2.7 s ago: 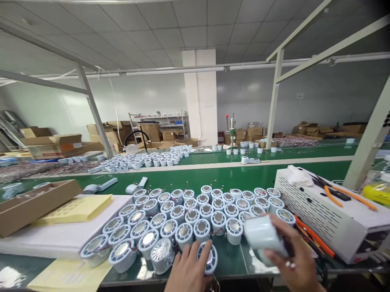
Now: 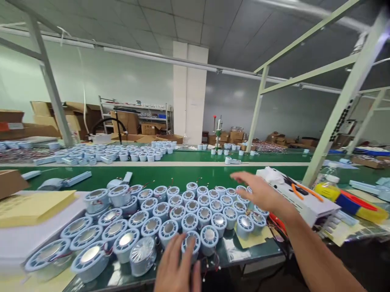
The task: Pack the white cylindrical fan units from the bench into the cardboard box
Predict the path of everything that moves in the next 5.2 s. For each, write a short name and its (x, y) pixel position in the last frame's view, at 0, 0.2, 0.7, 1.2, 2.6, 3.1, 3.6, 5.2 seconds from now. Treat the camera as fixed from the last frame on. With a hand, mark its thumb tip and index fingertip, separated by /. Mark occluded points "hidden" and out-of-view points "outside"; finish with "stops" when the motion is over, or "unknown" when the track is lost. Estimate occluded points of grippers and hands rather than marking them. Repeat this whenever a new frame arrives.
pair of pale blue fan units: hidden (207, 239) (207, 239) (213, 251) hidden hidden hidden hidden
bunch of three pale blue fan units: hidden hidden (240, 215) (235, 216) (248, 219) outside hidden hidden
left hand: (197, 255)/(200, 236) (206, 248)/(209, 229) (214, 251)/(216, 223) (221, 274)/(220, 235) unknown
right hand: (233, 192)/(227, 179) (249, 226)/(242, 208) (228, 233)/(226, 215) (226, 241)/(219, 211) (246, 199)/(236, 212) unknown

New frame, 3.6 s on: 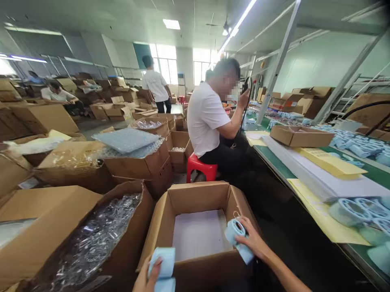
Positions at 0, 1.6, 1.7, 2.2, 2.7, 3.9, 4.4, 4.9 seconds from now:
pair of pale blue fan units: (162, 269) (180, 217) stops
bunch of three pale blue fan units: (239, 239) (187, 218) (188, 217) stops
left hand: (171, 239)/(170, 238) (178, 224)/(179, 225) (177, 224)/(178, 226) unknown
right hand: (235, 240)/(232, 226) (189, 219)/(194, 214) (189, 220)/(195, 216) (213, 234)/(211, 224) unknown

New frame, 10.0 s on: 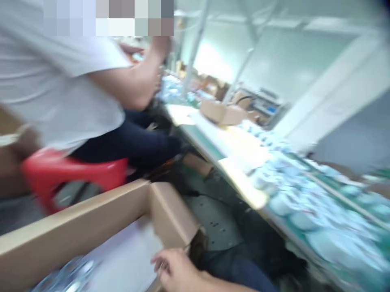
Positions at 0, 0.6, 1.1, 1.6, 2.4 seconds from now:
bunch of pale blue fan units: hidden (369, 249) (370, 250) (378, 273) (379, 274)
bunch of pale blue fan units: hidden outside (385, 228) (378, 239) (385, 236)
right hand: (162, 276)/(150, 265) outside outside/(376, 208) (382, 235)/(369, 230) (386, 246)/(375, 228)

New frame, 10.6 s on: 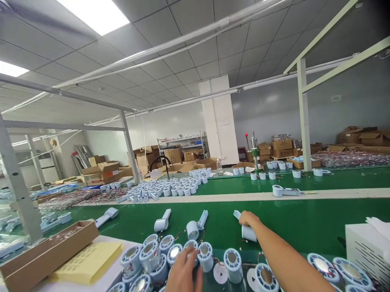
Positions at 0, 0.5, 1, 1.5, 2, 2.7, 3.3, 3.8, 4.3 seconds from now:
pale blue fan head: (249, 232) (227, 209) (233, 260) outside stops
pale blue fan handle: (238, 215) (226, 192) (228, 288) outside outside outside outside outside outside
pale blue fan with handle: (196, 226) (202, 222) (208, 204) outside outside outside outside outside (227, 284)
left hand: (193, 266)/(198, 252) (207, 226)/(201, 223) (211, 203)/(208, 208) outside outside/(224, 291) outside outside outside outside/(208, 278)
right hand: (238, 221)/(240, 222) (225, 200)/(228, 203) outside outside outside outside outside outside outside

